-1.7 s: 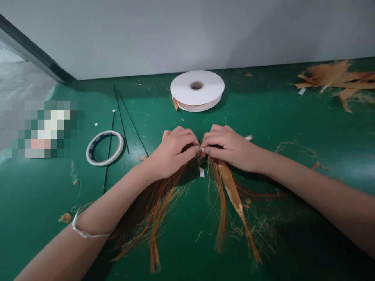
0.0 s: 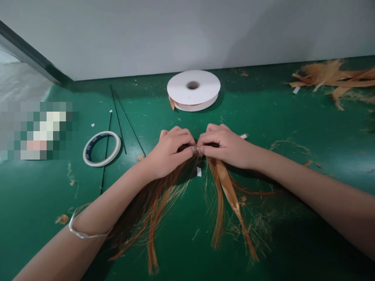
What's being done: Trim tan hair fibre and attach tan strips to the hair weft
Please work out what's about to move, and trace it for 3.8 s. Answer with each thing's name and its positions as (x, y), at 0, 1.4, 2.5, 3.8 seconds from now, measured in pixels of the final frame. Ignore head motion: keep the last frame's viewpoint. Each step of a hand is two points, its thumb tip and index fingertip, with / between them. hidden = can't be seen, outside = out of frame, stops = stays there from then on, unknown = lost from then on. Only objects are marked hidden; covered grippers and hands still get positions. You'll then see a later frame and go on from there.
right hand: (198, 150)/(201, 158) (199, 147)/(205, 146) (209, 129)/(208, 132) (216, 130)/(219, 123)

